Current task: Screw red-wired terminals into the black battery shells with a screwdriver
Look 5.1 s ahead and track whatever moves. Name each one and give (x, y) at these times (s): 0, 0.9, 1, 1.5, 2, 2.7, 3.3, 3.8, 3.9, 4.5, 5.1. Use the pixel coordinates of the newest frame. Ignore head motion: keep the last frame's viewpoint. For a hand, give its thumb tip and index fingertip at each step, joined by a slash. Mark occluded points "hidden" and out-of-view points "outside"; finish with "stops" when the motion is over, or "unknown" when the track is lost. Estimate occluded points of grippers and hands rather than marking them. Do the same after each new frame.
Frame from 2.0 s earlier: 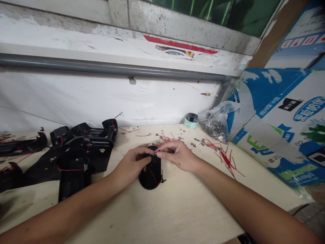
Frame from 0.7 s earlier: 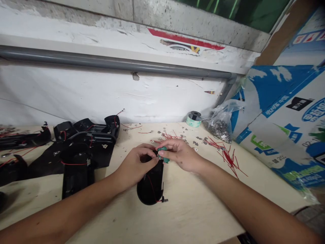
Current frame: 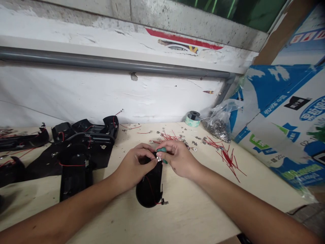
black battery shell: (149, 183) (149, 181) (148, 182) (149, 182) (148, 180) (148, 175) (148, 173) (163, 164) (164, 166) (166, 171) (161, 163)
small metal terminal: (158, 159) (158, 156) (158, 156) (158, 157) (157, 155) (152, 151) (151, 149) hidden hidden hidden hidden
left hand: (159, 159)/(158, 162) (158, 158)/(157, 160) (158, 158)/(157, 161) (158, 158)/(158, 160) (157, 157)/(156, 160) (153, 153)/(151, 157) (152, 150)/(149, 154) (147, 151)/(155, 142) (147, 153)/(158, 146) (148, 156)/(158, 153) (152, 156)/(156, 155)
right hand: (155, 154)/(156, 151) (156, 150)/(157, 147) (156, 151)/(156, 149) (154, 152)/(156, 150) (158, 147)/(158, 144) (158, 155)/(165, 159) (153, 153)/(157, 158) (160, 144)/(158, 150) (159, 146)/(159, 152) (158, 149)/(159, 157) (160, 143)/(165, 154)

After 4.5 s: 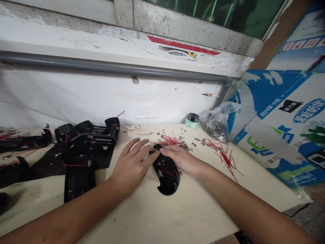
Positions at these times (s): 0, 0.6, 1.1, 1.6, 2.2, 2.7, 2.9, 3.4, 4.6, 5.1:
black battery shell: (166, 171) (161, 163) (160, 159) (161, 162) (162, 165) (162, 163) (160, 164) (160, 164) (163, 158) (161, 159)
left hand: (149, 156)/(159, 153) (152, 157)/(157, 155) (153, 153)/(158, 154) (157, 153)/(159, 156) (156, 155)/(158, 158) (156, 155)/(157, 159) (155, 155)/(157, 159) (153, 155)/(158, 159) (156, 151)/(158, 146) (157, 153)/(161, 150)
right hand: (159, 150)/(159, 158) (161, 144)/(165, 155) (163, 142)/(167, 153) (162, 143)/(164, 154) (159, 145)/(160, 156) (160, 144)/(159, 153) (160, 144)/(162, 155) (160, 144)/(163, 155) (165, 138)/(162, 147) (157, 149)/(156, 150)

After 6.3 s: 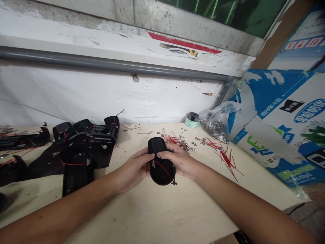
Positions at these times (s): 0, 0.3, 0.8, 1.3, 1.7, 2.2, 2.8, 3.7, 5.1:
black battery shell: (161, 161) (161, 161) (161, 163) (161, 162) (167, 141) (172, 138) (176, 139) (165, 156) (167, 155)
left hand: (157, 155)/(162, 151) (158, 154)/(163, 150) (159, 156)/(163, 151) (160, 154)/(162, 152) (153, 148)/(150, 151) (151, 147)/(147, 148) (154, 150)/(150, 153) (156, 160)/(163, 152) (157, 167)/(175, 156)
right hand: (158, 155)/(156, 152) (158, 154)/(156, 151) (157, 156)/(156, 154) (157, 155)/(157, 152) (166, 137)/(172, 139) (175, 128)/(178, 137) (180, 126)/(177, 132) (164, 140)/(166, 149) (170, 137)/(172, 149)

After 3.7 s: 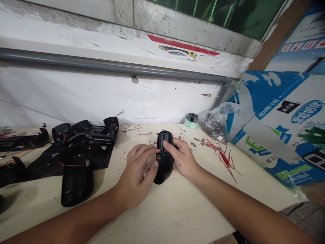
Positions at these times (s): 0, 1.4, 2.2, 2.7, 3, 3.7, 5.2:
black battery shell: (164, 157) (165, 156) (165, 153) (166, 152) (165, 153) (164, 156) (158, 161)
left hand: (155, 161)/(162, 153) (156, 168)/(174, 156) (158, 167)/(168, 156) (155, 165)/(167, 156) (155, 164)/(166, 151) (154, 159)/(159, 144) (151, 154)/(150, 143)
right hand: (163, 141)/(165, 150) (169, 138)/(171, 150) (169, 137)/(167, 146) (170, 136)/(170, 145) (168, 137)/(166, 145) (167, 137)/(163, 143) (172, 138)/(170, 139)

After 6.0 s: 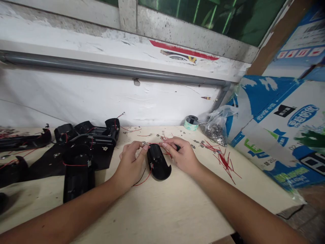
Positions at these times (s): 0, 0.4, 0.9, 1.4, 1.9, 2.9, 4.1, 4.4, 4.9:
green-handled screwdriver: hidden hidden hidden hidden (173, 155) (164, 149) (163, 152) stops
red wire with metal terminal: (152, 144) (148, 149) (150, 156) (151, 158) (151, 152) (157, 157) (156, 159) stops
left hand: (147, 146)/(149, 150) (140, 143)/(144, 150) (143, 147)/(142, 159) (149, 149)/(150, 160) (149, 148)/(150, 150) (154, 157)/(156, 163) (154, 159)/(159, 164) (155, 161)/(160, 166) (155, 161)/(162, 167)
right hand: (164, 144)/(162, 146) (167, 143)/(165, 145) (172, 140)/(173, 143) (152, 164)/(152, 168) (168, 144)/(160, 142) (159, 149)/(159, 148) (155, 153)/(157, 152) (155, 153)/(157, 152) (154, 153)/(156, 155)

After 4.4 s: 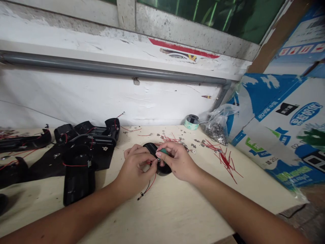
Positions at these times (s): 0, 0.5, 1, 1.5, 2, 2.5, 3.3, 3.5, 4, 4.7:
green-handled screwdriver: (164, 152) (163, 152) (164, 152) (164, 152) (166, 144) (162, 149) (161, 150) (161, 150) (162, 149) (171, 141)
red wire with metal terminal: (157, 160) (158, 160) (158, 161) (157, 161) (155, 156) (154, 156) (154, 156) (155, 156) (155, 156) (152, 152)
left hand: (155, 161)/(161, 165) (156, 161)/(162, 166) (156, 160)/(161, 166) (156, 159)/(161, 167) (154, 156)/(156, 162) (153, 157)/(154, 163) (153, 157)/(155, 162) (153, 157)/(156, 163) (154, 156)/(157, 161) (153, 150)/(153, 153)
right hand: (156, 152)/(157, 152) (155, 153)/(157, 154) (156, 154)/(157, 154) (157, 151)/(158, 151) (161, 144)/(163, 147) (158, 151)/(158, 151) (157, 152)/(158, 158) (157, 152)/(159, 157) (157, 151)/(160, 157) (166, 140)/(165, 142)

